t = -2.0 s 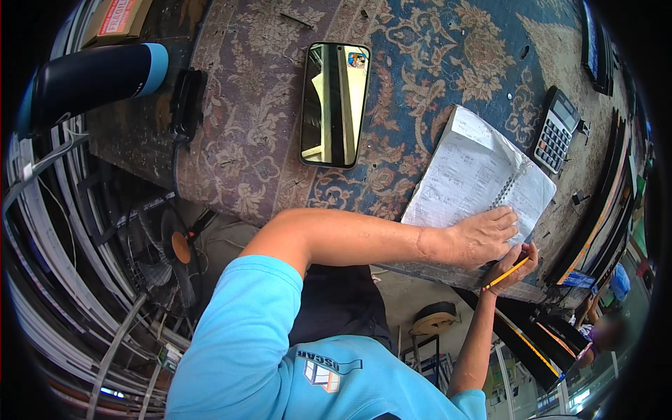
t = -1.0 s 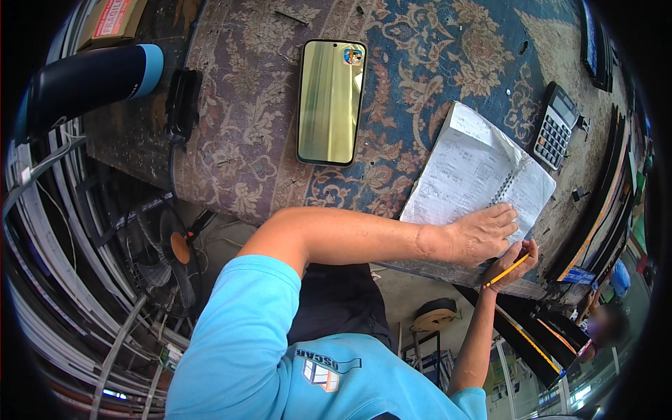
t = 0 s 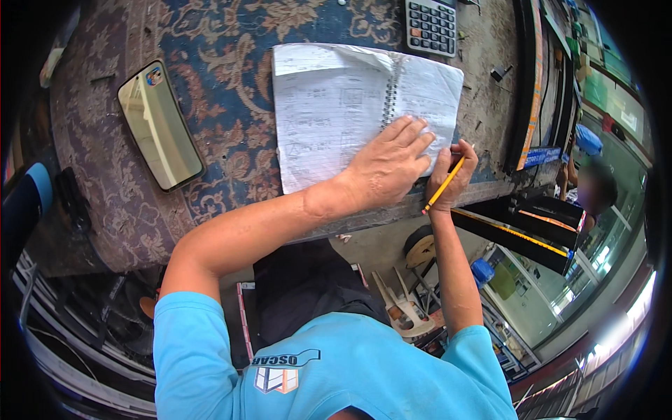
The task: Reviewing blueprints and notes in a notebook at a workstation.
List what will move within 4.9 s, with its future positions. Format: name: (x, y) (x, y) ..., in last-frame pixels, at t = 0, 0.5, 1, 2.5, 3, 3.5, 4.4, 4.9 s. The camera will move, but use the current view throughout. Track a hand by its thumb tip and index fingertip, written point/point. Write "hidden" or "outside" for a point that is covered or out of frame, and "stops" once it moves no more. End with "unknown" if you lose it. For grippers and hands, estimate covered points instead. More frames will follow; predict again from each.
yellow pencil: (445, 183) (436, 182) (428, 175) (417, 164) (422, 167) (422, 168) (424, 174) (430, 166)
left hand: (410, 171)/(422, 157) (405, 172)/(419, 157) (405, 175)/(419, 154) (110, 180)/(92, 173) (116, 161)/(92, 159) (121, 101)/(115, 86) (120, 95)/(97, 81) (104, 97)/(95, 82)
right hand: (445, 151)/(459, 142) (438, 148)/(453, 140) (431, 144)/(448, 135) (420, 140)/(435, 129) (424, 144)/(438, 131) (425, 145)/(439, 132) (428, 144)/(441, 133) (432, 142)/(444, 130)

